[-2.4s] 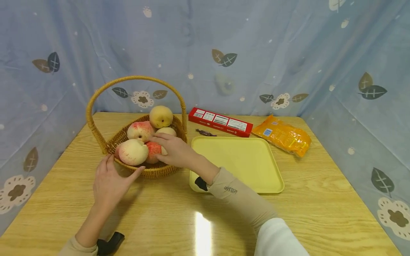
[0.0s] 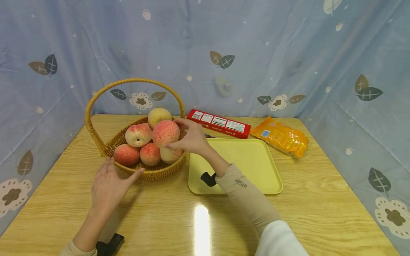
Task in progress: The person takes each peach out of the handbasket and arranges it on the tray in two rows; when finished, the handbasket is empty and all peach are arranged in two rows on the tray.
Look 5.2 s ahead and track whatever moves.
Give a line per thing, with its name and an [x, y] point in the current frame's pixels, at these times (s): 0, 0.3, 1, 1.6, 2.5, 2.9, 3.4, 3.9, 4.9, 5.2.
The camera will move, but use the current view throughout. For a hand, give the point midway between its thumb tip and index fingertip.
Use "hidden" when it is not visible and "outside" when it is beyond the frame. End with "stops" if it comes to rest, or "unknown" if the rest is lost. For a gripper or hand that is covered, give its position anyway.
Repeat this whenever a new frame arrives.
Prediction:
pink and cream peach: [165, 134] [180, 127] [201, 130] [201, 141] stops
pink and cream peach: [170, 153] [170, 153] [170, 153] [170, 153] [170, 153] [170, 153] [170, 153] [171, 151] [168, 148] [180, 137]
right hand: [168, 134] [184, 127] [203, 130] [203, 141] [200, 140] [201, 140] [200, 131] [173, 148] [168, 147] [181, 137]

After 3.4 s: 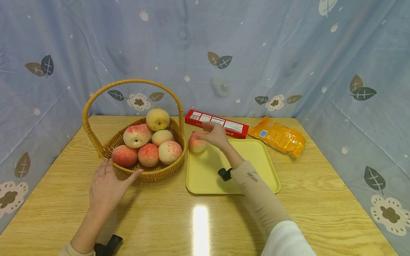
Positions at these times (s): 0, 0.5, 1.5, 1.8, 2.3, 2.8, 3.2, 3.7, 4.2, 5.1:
pink and cream peach: [170, 152] [169, 152] [167, 148] [179, 138] [211, 134] [220, 144] [219, 144] stops
right hand: [198, 131] [171, 148] [167, 147] [179, 137] [211, 133] [219, 141] [220, 141] [220, 142] [219, 140] [153, 147]

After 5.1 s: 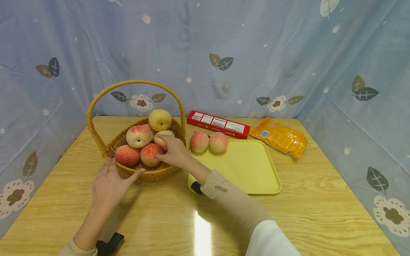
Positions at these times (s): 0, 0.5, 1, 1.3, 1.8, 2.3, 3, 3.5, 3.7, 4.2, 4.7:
red-blushed peach: [151, 155] [150, 154] [151, 156] [160, 155] [185, 139] [200, 139] [227, 137] [239, 138] [240, 136] [240, 141] [238, 143]
right hand: [155, 146] [149, 151] [151, 156] [160, 155] [187, 138] [203, 139] [231, 136] [244, 137] [245, 136] [243, 140] [241, 141]

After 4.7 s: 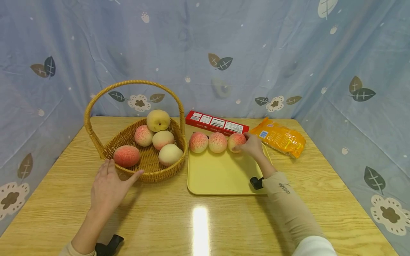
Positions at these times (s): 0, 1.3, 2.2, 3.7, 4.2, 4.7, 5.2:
pink and cream peach: [170, 155] [170, 155] [168, 156] [196, 143] [228, 134] [247, 135] [263, 136]
right hand: [240, 142] [214, 130] [163, 155] [200, 142] [232, 133] [252, 134] [269, 136]

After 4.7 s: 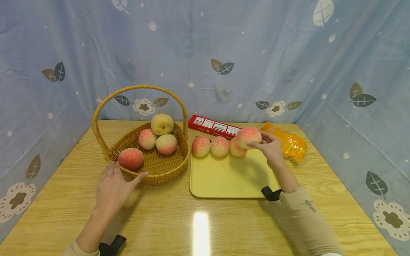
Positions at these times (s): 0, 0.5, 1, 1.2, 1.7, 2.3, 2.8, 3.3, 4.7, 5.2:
pink and cream peach: [249, 138] [265, 139] [262, 144] [260, 147] stops
right hand: [254, 137] [270, 140] [266, 144] [265, 147] [267, 147] [264, 145] [243, 137] [199, 146] [167, 150] [166, 153]

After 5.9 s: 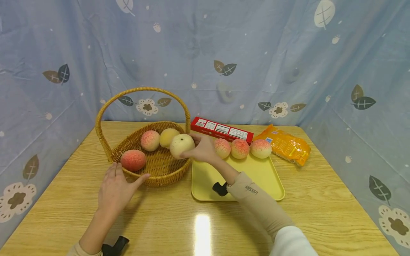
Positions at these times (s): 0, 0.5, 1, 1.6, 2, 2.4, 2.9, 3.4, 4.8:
pale cream peach: [182, 146] [200, 145] [210, 153] [204, 168] [200, 168] [200, 169] [200, 165] [201, 167] [200, 168]
right hand: [182, 147] [203, 145] [210, 155] [205, 168] [201, 167] [202, 167] [202, 165] [204, 165] [168, 137]

